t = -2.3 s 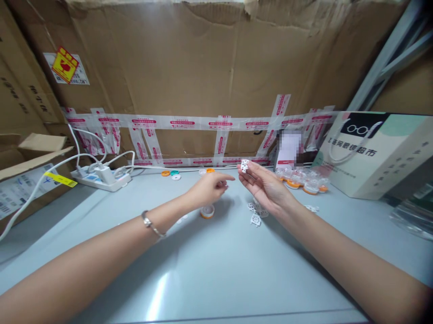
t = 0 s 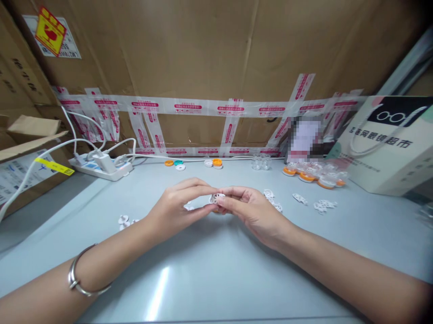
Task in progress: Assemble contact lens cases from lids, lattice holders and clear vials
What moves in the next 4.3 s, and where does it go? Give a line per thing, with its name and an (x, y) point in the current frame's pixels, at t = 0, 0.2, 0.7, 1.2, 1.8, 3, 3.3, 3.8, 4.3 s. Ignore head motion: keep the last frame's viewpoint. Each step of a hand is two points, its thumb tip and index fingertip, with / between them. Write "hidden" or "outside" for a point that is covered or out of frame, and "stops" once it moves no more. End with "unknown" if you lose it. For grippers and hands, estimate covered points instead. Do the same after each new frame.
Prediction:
white lattice lens holder: (219, 198) (214, 194) (211, 191) (216, 194) (218, 198) (217, 197) (219, 197) (222, 186) (220, 181)
orange and white case lid: (220, 211) (220, 211) (216, 205) (217, 203) (219, 203) (216, 205) (218, 204) (220, 198) (220, 195)
left hand: (213, 204)/(223, 193) (215, 201)/(219, 191) (215, 194)/(214, 189) (217, 197)/(221, 192) (221, 201)/(226, 194) (214, 211)/(216, 200) (215, 210)/(218, 199) (210, 201)/(219, 195) (209, 198)/(218, 194)
right hand: (217, 199)/(212, 197) (218, 195)/(212, 197) (218, 212)/(218, 189) (215, 208)/(213, 199) (214, 210)/(216, 202) (217, 212)/(215, 203) (218, 212)/(215, 203) (221, 213)/(211, 195) (220, 203)/(212, 186)

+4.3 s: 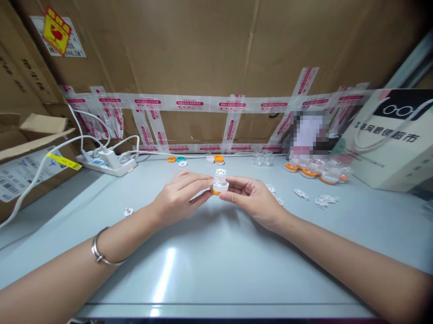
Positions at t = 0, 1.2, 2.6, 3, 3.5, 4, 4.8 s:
white lattice lens holder: (221, 175) (214, 172) (213, 186) (218, 192) stops
orange and white case lid: (220, 188) (219, 184) (217, 188) (218, 195) (219, 196) stops
left hand: (209, 191)/(218, 187) (221, 184)/(217, 168) (220, 194)/(220, 184) (221, 201)/(226, 193) (222, 202)/(223, 199) (183, 166)/(185, 163) (194, 178)/(199, 173)
right hand: (220, 195)/(213, 179) (225, 181)/(225, 177) (223, 187)/(216, 185) (220, 193)/(218, 189) (222, 199)/(216, 193) (219, 203)/(220, 195) (258, 156)/(259, 152)

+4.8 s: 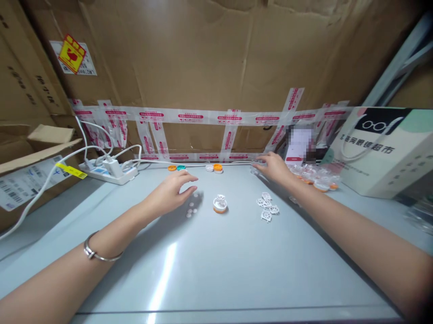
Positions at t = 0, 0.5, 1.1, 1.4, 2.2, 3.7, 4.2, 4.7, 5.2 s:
white lattice lens holder: (221, 199) (221, 199) (218, 199) (217, 200) (217, 201) (226, 184) (222, 185) (216, 181) (216, 185)
orange and white case lid: (220, 206) (220, 206) (217, 207) (217, 207) (217, 208) (220, 194) (221, 195) (215, 191) (217, 192)
clear plastic vial: (255, 168) (249, 166) (220, 191) (217, 198) (217, 199) (226, 182) (222, 182) (216, 179) (216, 183)
left hand: (196, 186)/(200, 181) (213, 207)/(214, 196) (221, 214)/(217, 206) (221, 213)/(218, 206) (221, 212)/(220, 204) (225, 201)/(222, 186) (222, 200)/(226, 189) (220, 197)/(216, 187) (221, 195)/(215, 190)
right hand: (255, 165)/(255, 161) (245, 167)/(245, 162) (224, 193)/(220, 184) (221, 200)/(215, 196) (221, 204)/(217, 200) (224, 193)/(226, 176) (221, 203)/(220, 169) (223, 196)/(224, 173) (222, 195)/(216, 186)

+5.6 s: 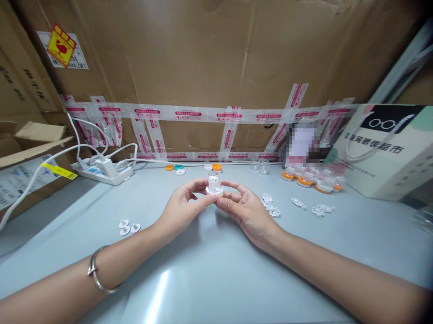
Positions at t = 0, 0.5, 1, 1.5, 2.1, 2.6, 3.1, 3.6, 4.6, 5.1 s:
white lattice lens holder: (214, 183) (214, 184) (215, 183) (231, 182) (270, 180) (296, 178) stops
orange and white case lid: (214, 193) (216, 196) (217, 197) (226, 193) (265, 188) (291, 185) stops
clear plastic vial: (214, 181) (214, 182) (215, 182) (231, 180) (270, 178) (297, 177) stops
small white disc with stem: (135, 228) (135, 228) (135, 228) (135, 228) (135, 228) (135, 228) (135, 228) (135, 228) (194, 216) (221, 210)
left hand: (216, 194)/(215, 184) (216, 194)/(216, 187) (216, 195)/(217, 187) (214, 196)/(215, 183) (211, 197)/(215, 194) (211, 200)/(216, 197) (189, 173)/(194, 178) (145, 203)/(147, 204) (217, 210)/(221, 213) (221, 212)/(221, 209)
right hand: (217, 199)/(220, 183) (219, 198)/(212, 195) (221, 197)/(212, 195) (229, 188)/(224, 185) unknown

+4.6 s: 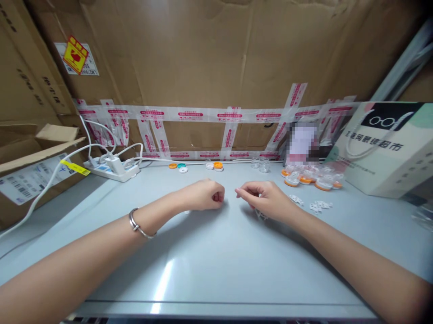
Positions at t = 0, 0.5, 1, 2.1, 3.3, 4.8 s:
small white disc with stem: (197, 208) (221, 204) stops
white round lid base: (183, 169) (183, 169) hidden (217, 189) (222, 205) (220, 208)
left hand: (218, 203)/(221, 206) (221, 206)/(222, 203) (199, 176)/(198, 176) (216, 193)/(217, 188) (222, 209)/(222, 203) (148, 181)/(149, 183)
right hand: (238, 191)/(241, 202) (236, 192)/(240, 203) (236, 193)/(240, 204) (236, 193)/(237, 202) (224, 210)/(221, 205) (221, 213)/(219, 204)

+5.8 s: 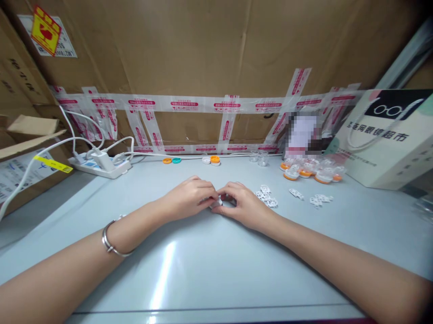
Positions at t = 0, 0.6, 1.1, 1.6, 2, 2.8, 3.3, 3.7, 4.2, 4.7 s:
tiny white gear: (181, 209) (181, 209) (181, 209) (181, 209) (181, 209) (181, 209) (181, 209) (181, 209) (184, 208) (193, 196)
left hand: (215, 200)/(217, 204) (213, 199)/(215, 203) (208, 200)/(215, 204) (206, 201)/(214, 206) (208, 201)/(216, 201) (207, 201)/(212, 203) (205, 195)/(212, 198) (185, 191)/(186, 195) (185, 208)/(181, 207) (189, 196)/(193, 200)
right hand: (213, 210)/(213, 202) (212, 205)/(213, 200) (214, 208)/(212, 199) (220, 202)/(215, 203) (220, 200)/(213, 199) (220, 203)/(210, 203) (221, 204)/(212, 199) (217, 208)/(210, 191) (217, 205)/(212, 197) (215, 206)/(212, 198)

